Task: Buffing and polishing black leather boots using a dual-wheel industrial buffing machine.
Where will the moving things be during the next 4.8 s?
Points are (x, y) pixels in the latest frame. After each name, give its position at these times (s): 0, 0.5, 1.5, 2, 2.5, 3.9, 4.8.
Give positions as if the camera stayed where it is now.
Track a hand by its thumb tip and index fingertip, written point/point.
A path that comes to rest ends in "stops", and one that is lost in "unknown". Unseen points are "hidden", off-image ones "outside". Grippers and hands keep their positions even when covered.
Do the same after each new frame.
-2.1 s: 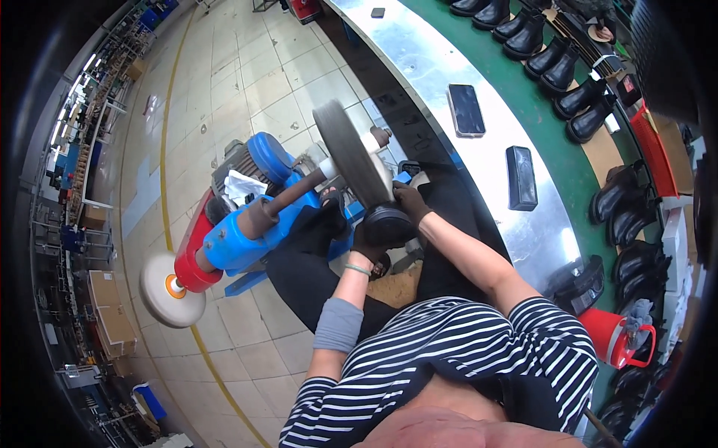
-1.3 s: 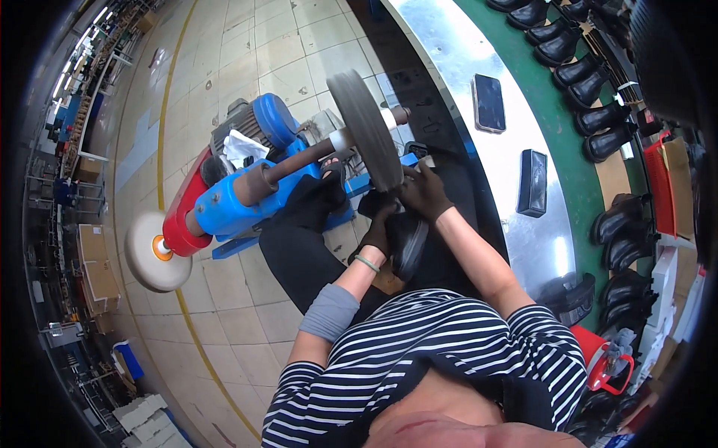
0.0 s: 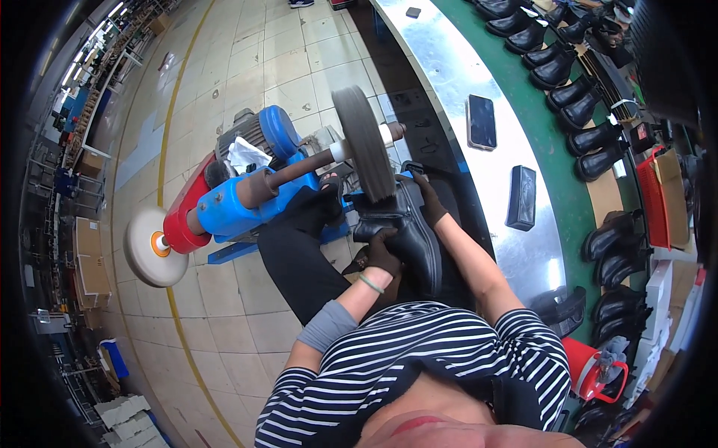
black leather ankle boot: (408, 235) (432, 224) (415, 213) (383, 220) (439, 217) (625, 218) (625, 218)
black leather ankle boot: (600, 161) (600, 161) (600, 161) (600, 161) (600, 161) (613, 174) (552, 167)
left hand: (396, 237)/(398, 229) (407, 217)/(416, 212) (373, 185)/(390, 176) (361, 208)/(375, 200) (416, 202)/(420, 191) (260, 447)/outside (426, 196)/(437, 196)
right hand: (413, 184)/(397, 177) (438, 196)/(455, 162) (443, 217)/(445, 187) (418, 221)/(413, 202) (455, 248)/(483, 215) (611, 183)/(601, 181) (584, 176)/(580, 165)

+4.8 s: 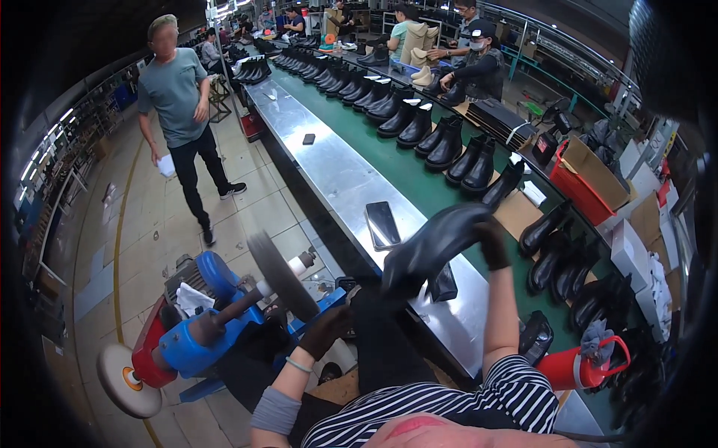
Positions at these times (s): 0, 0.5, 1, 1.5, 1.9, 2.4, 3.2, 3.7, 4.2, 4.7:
black leather ankle boot: (438, 244) (330, 338) (342, 337) (340, 337) (347, 334) (353, 319) (325, 345) (350, 347) (343, 341) (326, 334)
left hand: (344, 312)/(354, 309) (306, 308)/(310, 298) (301, 309)/(320, 300) (293, 310)/(311, 298) (311, 315)/(323, 309) (295, 309)/(317, 298) (319, 315)/(327, 308) (312, 318)/(320, 312) (324, 342)/(336, 333) (325, 331)/(332, 317)
right hand: (476, 231)/(469, 224) (310, 293)/(302, 298) (323, 288)/(310, 295) (332, 276)/(311, 288) (353, 337)/(322, 307) (354, 319)/(345, 320) (350, 353)/(313, 324) (377, 379)/(345, 339) (366, 316)/(360, 312) (336, 308)/(330, 309)

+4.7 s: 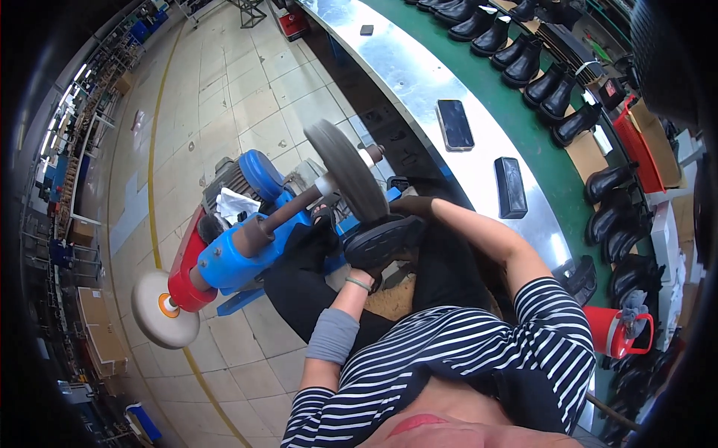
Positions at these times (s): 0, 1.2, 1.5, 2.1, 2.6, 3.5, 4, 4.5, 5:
black leather ankle boot: (384, 241) (411, 243) (413, 247) (401, 241) (378, 224) (430, 239) (578, 149) (588, 152) (593, 158)
black rectangular block: (510, 187) (510, 187) (510, 187) (510, 187) (510, 187) (510, 187) (510, 187) (510, 187) (531, 161)
left hand: (388, 239)/(395, 223) (393, 243)/(397, 234) (397, 235)/(401, 227) (377, 215)/(395, 209) (359, 219)/(361, 208) (362, 215)/(380, 216) (455, 214)/(457, 187) (409, 222)/(414, 218) (392, 223)/(396, 221)
right hand: (395, 212)/(388, 213) (407, 182)/(389, 191) (413, 207)/(408, 186) (409, 259)/(390, 234) (416, 218)/(407, 192) (434, 250)/(453, 218) (549, 181)/(540, 161) (554, 170)/(566, 168) (512, 169)/(532, 158)

